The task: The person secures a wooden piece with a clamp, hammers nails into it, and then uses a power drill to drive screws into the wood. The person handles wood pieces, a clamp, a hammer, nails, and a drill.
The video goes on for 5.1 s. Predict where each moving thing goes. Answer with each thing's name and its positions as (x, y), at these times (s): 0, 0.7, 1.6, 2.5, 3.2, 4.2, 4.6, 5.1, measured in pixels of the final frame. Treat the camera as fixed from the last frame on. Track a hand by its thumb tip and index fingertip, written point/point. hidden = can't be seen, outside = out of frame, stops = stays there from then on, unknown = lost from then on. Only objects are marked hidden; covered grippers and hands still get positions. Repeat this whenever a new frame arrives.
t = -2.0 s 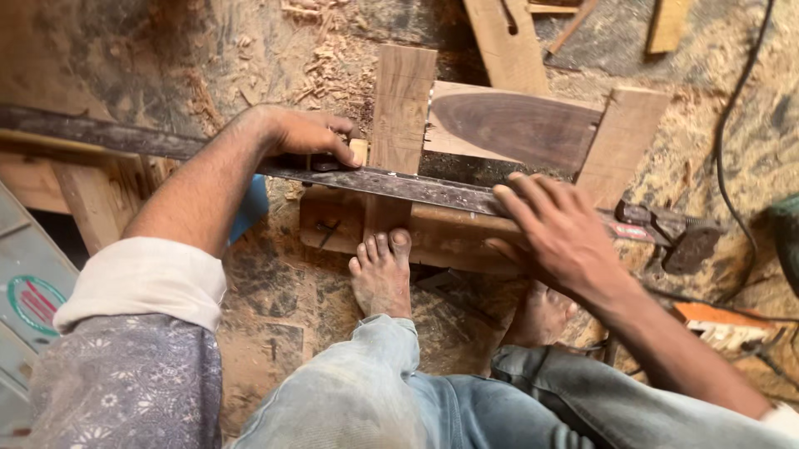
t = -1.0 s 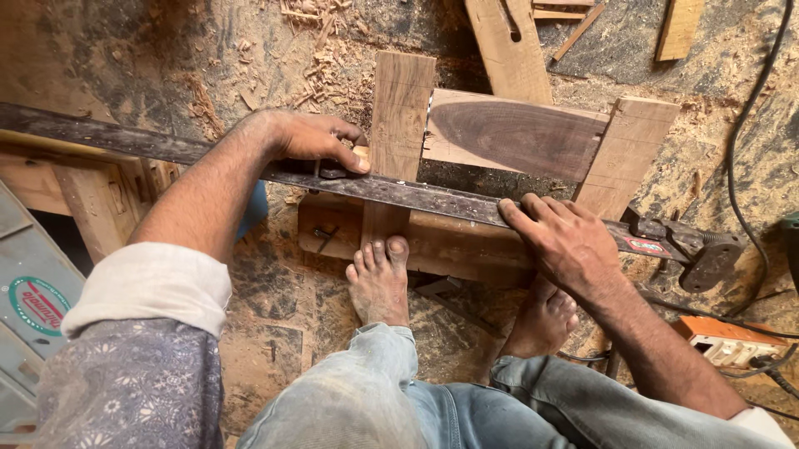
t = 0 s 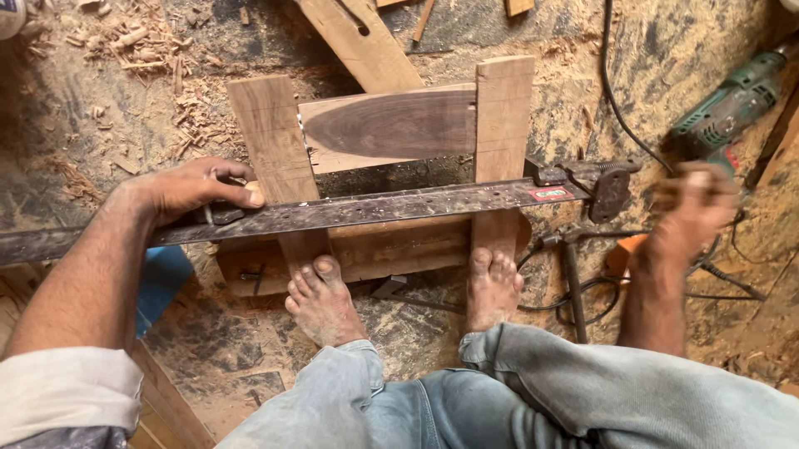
long metal bar clamp: (350, 211) (335, 215) (348, 208) (339, 209) stops
right hand: (698, 164)/(700, 162) (617, 142)/(634, 134) (625, 150)/(623, 145) (622, 147)/(616, 146) (622, 152)/(616, 147) (627, 151)/(616, 144) (622, 147)/(617, 143) (618, 152)/(613, 148)

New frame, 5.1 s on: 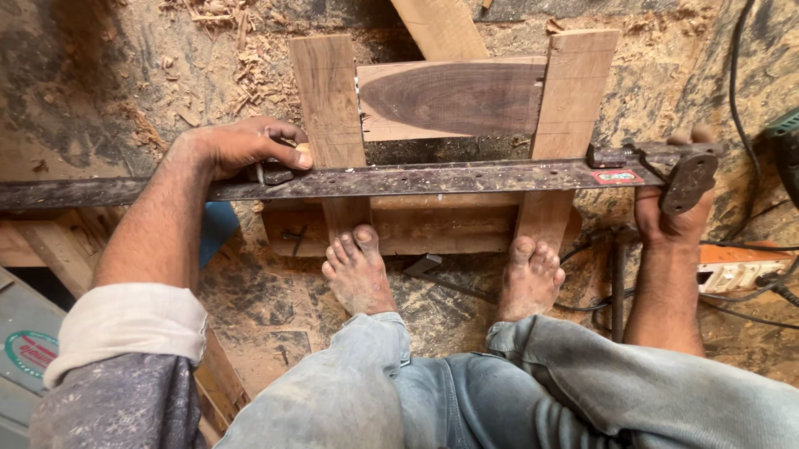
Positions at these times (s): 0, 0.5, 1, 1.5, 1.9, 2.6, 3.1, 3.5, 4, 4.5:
long metal bar clamp: (381, 181) (384, 182) (387, 179) (388, 179) (387, 185) (366, 179) (371, 177) (370, 177) (366, 175) (361, 170)
left hand: (307, 168)/(308, 151) (305, 166)/(309, 152) (306, 164)/(307, 149) (304, 164)/(308, 150) (311, 118)/(278, 90) (447, 184)/(479, 161) stops
right hand: (701, 145)/(696, 141) (696, 141)/(692, 137) (695, 150)/(699, 142) (711, 147)/(702, 138) (659, 165)/(677, 152) (668, 166)/(650, 139) (658, 129)/(658, 125) (644, 149)/(661, 143) (645, 163)/(652, 148) (644, 173)/(644, 142)

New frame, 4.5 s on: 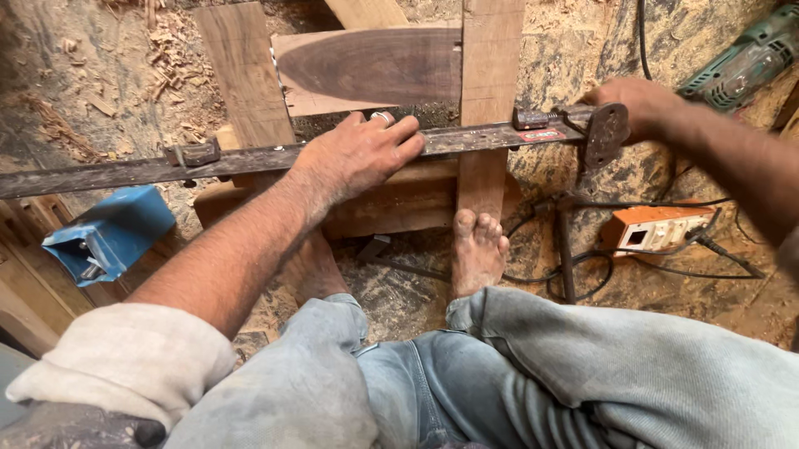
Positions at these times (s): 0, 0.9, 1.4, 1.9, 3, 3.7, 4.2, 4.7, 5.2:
long metal bar clamp: (306, 155) (306, 156) (316, 155) (341, 142) (316, 152) (364, 125) (335, 134) stops
thin metal rod: hidden hidden hidden (629, 126) (627, 129) (485, 3) outside hidden hidden
long pale plank with dark slots: (367, 12) (367, 12) (367, 12) (367, 12) (367, 12) (367, 12) outside outside outside
left hand: (387, 153)/(413, 135) (390, 155)/(410, 136) (380, 152)/(416, 126) (390, 167)/(464, 125) (523, 130)/(531, 99) (628, 142)/(608, 133) outside unknown
right hand: (586, 138)/(584, 109) (577, 125)/(598, 115) (584, 107)/(580, 82) (617, 158)/(615, 151) (632, 151)/(628, 141) (578, 168)/(579, 151) (545, 178)/(538, 163) (539, 180)/(532, 171) (556, 211)/(552, 202)

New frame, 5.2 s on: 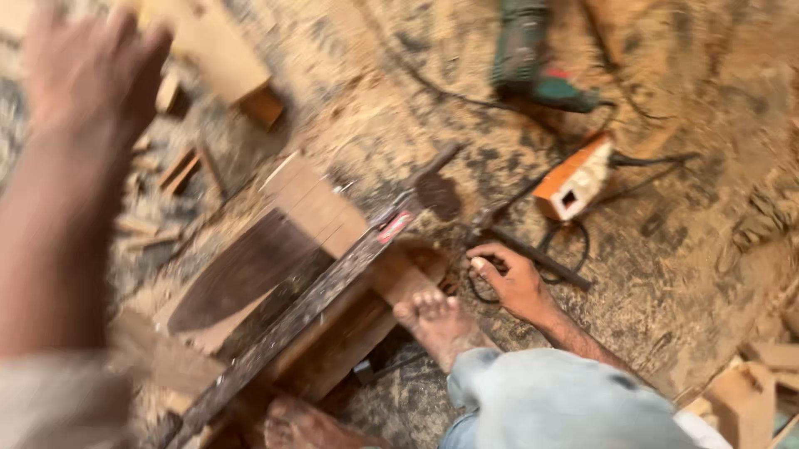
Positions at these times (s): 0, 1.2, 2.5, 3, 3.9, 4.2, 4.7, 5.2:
claw hammer with metal handle: (524, 249) (469, 226) (221, 181) (221, 180) (287, 140) (258, 166) (97, 267) (79, 320)
thin metal rod: hidden (119, 302) (167, 330) (167, 326) (176, 319) (170, 323) (157, 316) (154, 323)
long pale plank with dark slots: (206, 44) (216, 131) stops
left hand: (141, 29)/(149, 8) (155, 338)/(97, 290) (203, 360)/(124, 326) (208, 359)/(122, 328) (200, 349)/(132, 323) (199, 350)/(129, 325) (207, 348)/(134, 322) (212, 347)/(132, 321)
right hand: (477, 267)/(473, 258) (535, 241)/(542, 219) (252, 197)/(293, 198) (270, 214)/(290, 191) (369, 105)/(372, 80) (355, 125)/(370, 112) (218, 159)/(255, 156) (238, 192)/(264, 182)

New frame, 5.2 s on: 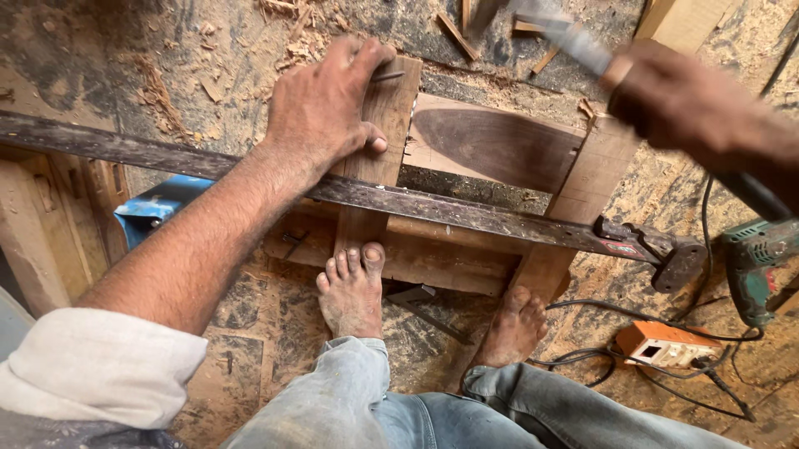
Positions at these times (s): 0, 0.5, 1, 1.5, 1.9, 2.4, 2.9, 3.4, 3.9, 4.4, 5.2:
long metal bar clamp: (406, 203) (406, 203) (406, 203) (406, 203) (492, 213) (488, 203) (434, 197) (442, 197) (466, 197) (424, 195) (422, 192)
claw hammer with metal handle: (593, 56) (629, 48) (693, 54) (792, 81) stops
thin metal rod: (383, 77) (386, 79) (375, 76) (509, 164) (602, 225) (705, 292) (646, 245) (651, 243) (665, 215) (680, 185) (670, 263)
left hand: (384, 148)/(377, 54) (388, 144)/(381, 51) (385, 146)/(379, 41) (439, 140)/(451, 83) (611, 255)/(613, 241) (712, 311)/(736, 272) (596, 217)/(616, 200) (603, 246)/(627, 201) (671, 265)/(649, 212) (670, 266)/(656, 207) (668, 272)/(652, 222)
right hand: (613, 85)/(602, 96) (650, 95)/(660, 75) (699, 138)/(712, 123) (692, 238)/(696, 224) (723, 240)/(699, 225) (692, 303)/(656, 289) (646, 265)/(646, 256) (653, 256)/(649, 250) (760, 194)/(741, 200) (697, 116)/(663, 146) (663, 239)/(659, 246)

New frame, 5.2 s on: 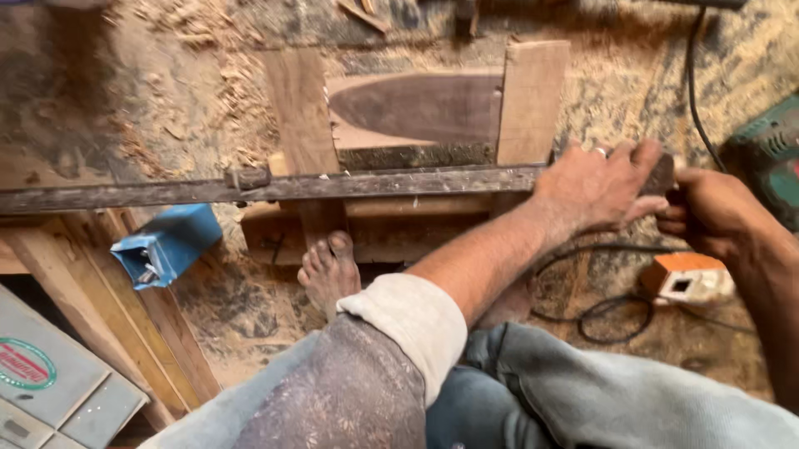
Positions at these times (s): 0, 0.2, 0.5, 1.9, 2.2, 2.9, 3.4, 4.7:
thin metal rod: (677, 202) (678, 226) (674, 214) (684, 96) (679, 112) (669, 225) (669, 239) (705, 44)
left hand: (665, 212)/(638, 161) (665, 216)/(641, 156) (658, 214)/(636, 152) (669, 213)/(641, 157) (670, 217)/(645, 149) (668, 201)/(654, 153) stops
right hand: (664, 177)/(659, 186) (689, 174)/(672, 161) (761, 197)/(752, 164) (704, 52)/(683, 86) (683, 156)/(672, 141) (683, 216)/(665, 224) (680, 191)/(661, 180) (662, 4)/(658, 38)

